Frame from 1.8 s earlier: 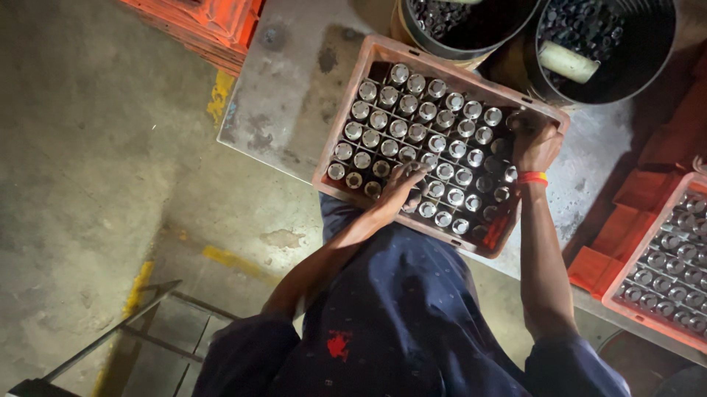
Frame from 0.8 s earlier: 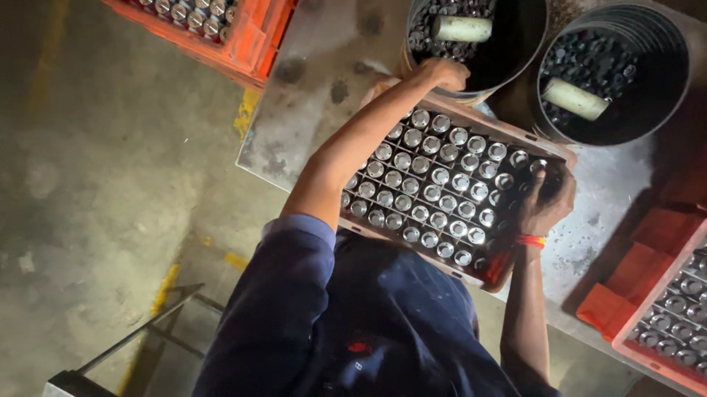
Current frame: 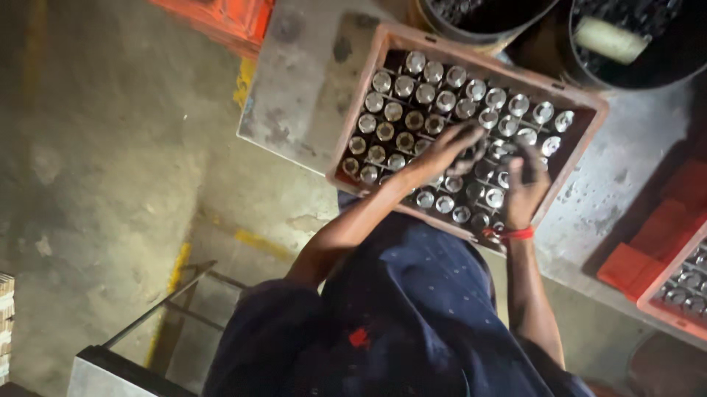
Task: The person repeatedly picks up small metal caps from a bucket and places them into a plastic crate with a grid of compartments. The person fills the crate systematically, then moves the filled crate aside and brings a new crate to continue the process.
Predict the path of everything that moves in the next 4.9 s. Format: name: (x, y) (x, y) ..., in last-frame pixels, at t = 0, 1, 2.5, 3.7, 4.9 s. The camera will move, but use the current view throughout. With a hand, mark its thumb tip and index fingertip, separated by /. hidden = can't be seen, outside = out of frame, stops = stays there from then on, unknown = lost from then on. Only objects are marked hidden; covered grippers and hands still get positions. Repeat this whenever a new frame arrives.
cream plastic cylinder tool: hidden hidden outside (429, 168) (514, 246)
left hand: (479, 133)/(487, 140) (441, 162)/(459, 162) outside (431, 189)/(419, 145) unknown
right hand: (510, 157)/(519, 141) (562, 135)/(578, 139) (569, 158)/(580, 154) (462, 168)/(461, 147) (517, 251)/(534, 240)

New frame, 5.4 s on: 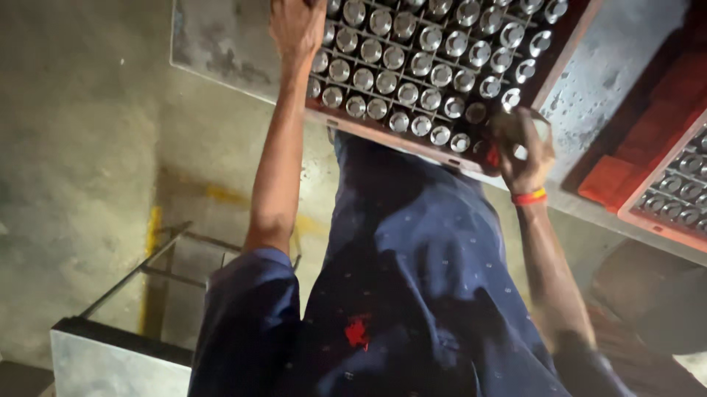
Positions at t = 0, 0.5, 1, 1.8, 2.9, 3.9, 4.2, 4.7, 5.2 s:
cream plastic cylinder tool: (517, 126) (543, 95) (584, 56) (620, 10) outside (521, 40) (544, 48) (513, 81) (514, 111)
right hand: (514, 136)/(537, 116) (534, 103)/(550, 87) (565, 60)/(605, 35) (599, 16)/outside outside (521, 41)/(557, 7) (542, 47)/(585, 17) (515, 86)/(552, 57) (509, 113)/(517, 100)

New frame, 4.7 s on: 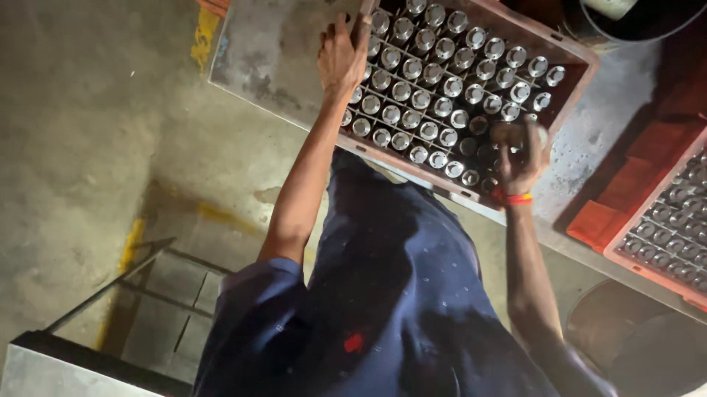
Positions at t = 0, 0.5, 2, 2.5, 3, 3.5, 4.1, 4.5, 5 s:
cream plastic cylinder tool: (516, 133) (516, 158) (449, 127) (468, 127) (490, 97) (478, 83) (530, 77) (525, 48) (544, 11)
left hand: (371, 12)/(344, 5) (378, 18)/(349, 20) (360, 79)/(333, 68) (354, 82)/(332, 70) (354, 83)/(332, 71) (351, 82)/(332, 71) stops
right hand: (516, 138)/(549, 118) (511, 159)/(521, 149) (452, 135)/(467, 115) (457, 143)/(468, 123) (475, 113)/(494, 86) (482, 92)/(508, 64) (520, 76)/(556, 53) (506, 53)/(537, 23) (520, 20)/outside

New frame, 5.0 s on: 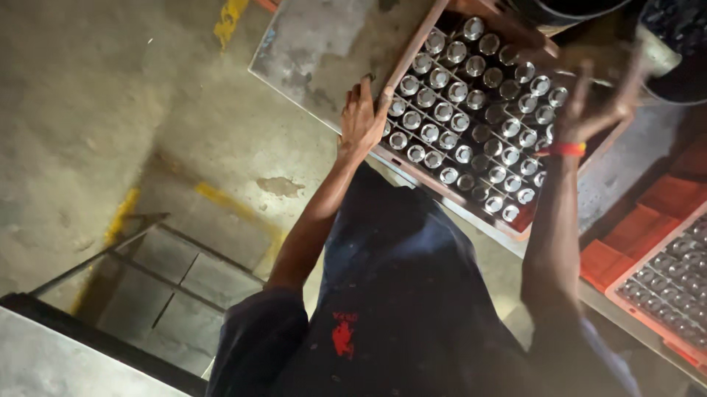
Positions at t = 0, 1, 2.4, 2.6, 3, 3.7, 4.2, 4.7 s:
cream plastic cylinder tool: (594, 61) (541, 66) (508, 78) (525, 87) (461, 109) (491, 136) (440, 155) (451, 165)
left hand: (389, 90)/(370, 76) (389, 88)/(370, 74) (393, 90)/(377, 79) (394, 88)/(378, 79) (395, 91)/(381, 79) stops
right hand: (568, 64)/(613, 41) (546, 68)/(582, 39) (500, 78)/(527, 55) (504, 92)/(534, 70) (461, 112)/(485, 88) (463, 141)/(485, 126) (437, 164)/(446, 147) (450, 172)/(468, 156)

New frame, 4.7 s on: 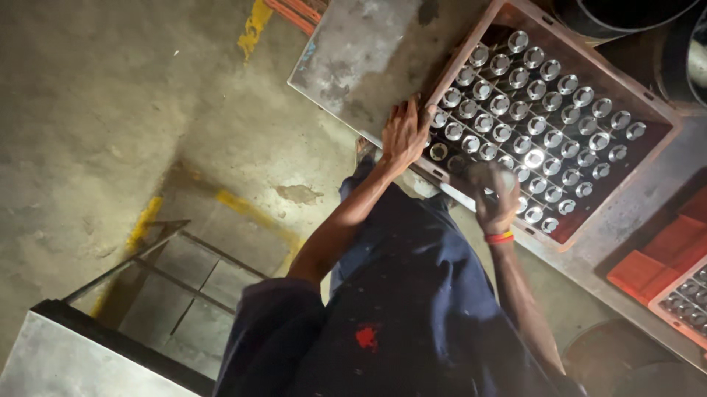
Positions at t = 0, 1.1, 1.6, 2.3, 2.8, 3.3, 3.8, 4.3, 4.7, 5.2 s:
cream plastic cylinder tool: (488, 176) (466, 122) (495, 120) (490, 80) (539, 65) (548, 57) (496, 96) (539, 84) (569, 54) (543, 36)
left hand: (433, 109)/(417, 97) (416, 100)/(414, 102) (410, 105)/(413, 104) (418, 108)/(418, 103) (418, 110)/(416, 104) (418, 112)/(414, 105) (417, 120)/(416, 101) (418, 123)/(418, 98) (419, 115)/(417, 102) (422, 114)/(416, 95)
right hand: (486, 183)/(506, 168) (465, 128)/(482, 110) (471, 128)/(494, 114) (488, 83)/(503, 62) (511, 68)/(533, 53) (537, 65)/(570, 43) (498, 87)/(516, 69) (508, 100)/(535, 84) (552, 66)/(589, 46) (543, 25)/outside

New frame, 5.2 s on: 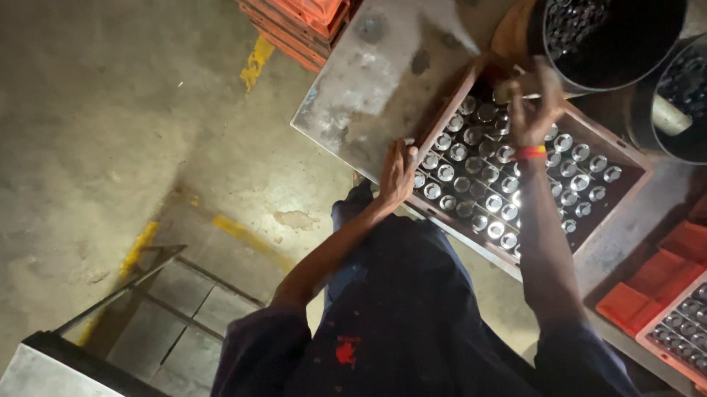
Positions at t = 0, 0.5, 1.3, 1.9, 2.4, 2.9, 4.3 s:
pink plastic crate of shiny metal parts: (528, 165) (528, 165) (528, 165) (528, 165) (528, 165) (528, 165) (499, 182)
cream plastic cylinder tool: (524, 88) (509, 156) (552, 267) (566, 243) (558, 206) (570, 173) (541, 61)
left hand: (416, 151)/(410, 134) (412, 150)/(409, 140) (399, 147)/(393, 137) (394, 141)/(384, 129) (400, 135)/(383, 122) (401, 134)/(385, 122) (432, 122)/(420, 118)
right hand: (523, 79)/(550, 54) (508, 155)/(536, 137) (559, 276)/(596, 274) (578, 257)/(612, 247) (569, 226)/(591, 214) (584, 185)/(617, 166) (567, 207)/(556, 217)

